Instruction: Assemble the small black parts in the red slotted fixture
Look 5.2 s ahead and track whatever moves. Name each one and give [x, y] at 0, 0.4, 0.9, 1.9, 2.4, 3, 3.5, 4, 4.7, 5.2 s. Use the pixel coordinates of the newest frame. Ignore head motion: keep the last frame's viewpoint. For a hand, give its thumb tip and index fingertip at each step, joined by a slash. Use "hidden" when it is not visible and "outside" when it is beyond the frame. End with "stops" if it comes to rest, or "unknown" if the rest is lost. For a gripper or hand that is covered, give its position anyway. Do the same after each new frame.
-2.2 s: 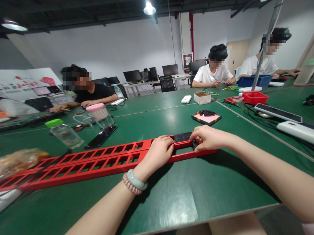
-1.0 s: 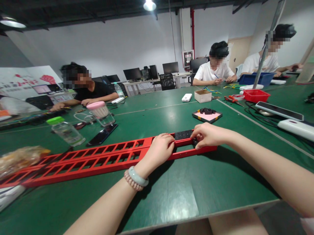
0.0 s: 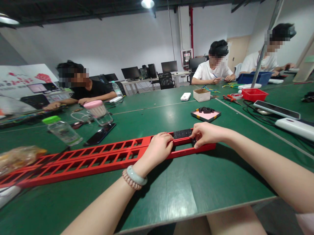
right hand: [196, 149]/[191, 141] [196, 150]/[192, 142] [196, 150]/[193, 143] [195, 145]/[191, 140] [201, 119]/[199, 120] [207, 113]/[205, 107] [206, 116]/[203, 110] [207, 116]/[202, 112] [205, 116]/[202, 115] [207, 117]/[203, 116]

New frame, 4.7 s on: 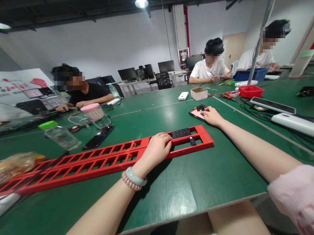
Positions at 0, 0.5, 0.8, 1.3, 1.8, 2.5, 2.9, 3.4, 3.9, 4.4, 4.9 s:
small black block: hidden hidden [204, 114] [206, 112] [210, 107] [198, 111] [181, 128] [175, 141] [176, 144] stops
right hand: [203, 115]/[200, 114] [205, 115]/[201, 115] [205, 115]/[202, 116] [206, 115]/[201, 111] [210, 111]/[208, 103] [195, 116]/[198, 110] [180, 135]/[179, 125] [177, 149]/[172, 138] [177, 151]/[171, 141] [177, 152]/[171, 143] [177, 152]/[171, 144]

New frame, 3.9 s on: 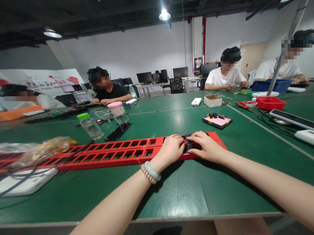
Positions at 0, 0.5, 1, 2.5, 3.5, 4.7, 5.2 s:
right hand: [190, 151]/[185, 142] [190, 152]/[184, 143] [190, 152]/[185, 144] [180, 165]/[188, 152] [223, 117]/[221, 118] [218, 118]/[218, 118] [220, 118]/[219, 120]

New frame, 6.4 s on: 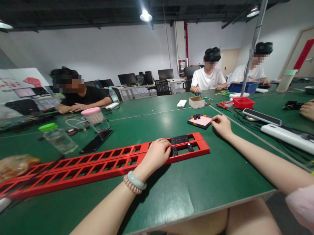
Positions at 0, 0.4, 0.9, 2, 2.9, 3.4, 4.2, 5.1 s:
small black block: [214, 120] [212, 121] [200, 130] [188, 141] [180, 149] [180, 150] stops
left hand: [170, 147]/[172, 150] [170, 146]/[172, 150] [176, 148]/[171, 152] [178, 153]/[172, 152] stops
right hand: [213, 122]/[212, 121] [210, 124]/[209, 121] [198, 132]/[194, 130] [187, 146]/[184, 140] [180, 156]/[175, 144] [179, 156]/[175, 148] [179, 157]/[177, 147] [179, 156]/[179, 153]

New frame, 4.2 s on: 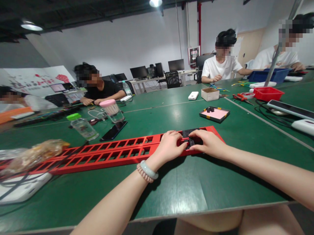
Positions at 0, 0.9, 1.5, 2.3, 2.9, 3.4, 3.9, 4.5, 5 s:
right hand: [190, 149]/[188, 138] [190, 148]/[191, 145] [190, 148]/[190, 146] [189, 147]/[187, 145] [190, 148]/[187, 144] [191, 146]/[187, 140] [219, 114]/[216, 110] [217, 107]/[214, 105] [213, 108]/[209, 108]

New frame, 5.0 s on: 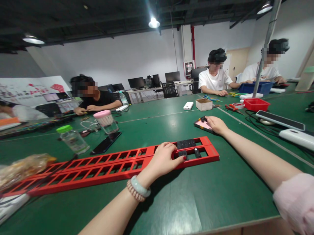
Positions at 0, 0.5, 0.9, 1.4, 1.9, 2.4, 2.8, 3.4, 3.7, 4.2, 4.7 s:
small black block: hidden hidden [208, 120] [218, 117] [228, 114] [217, 113] [194, 143] [191, 150] stops

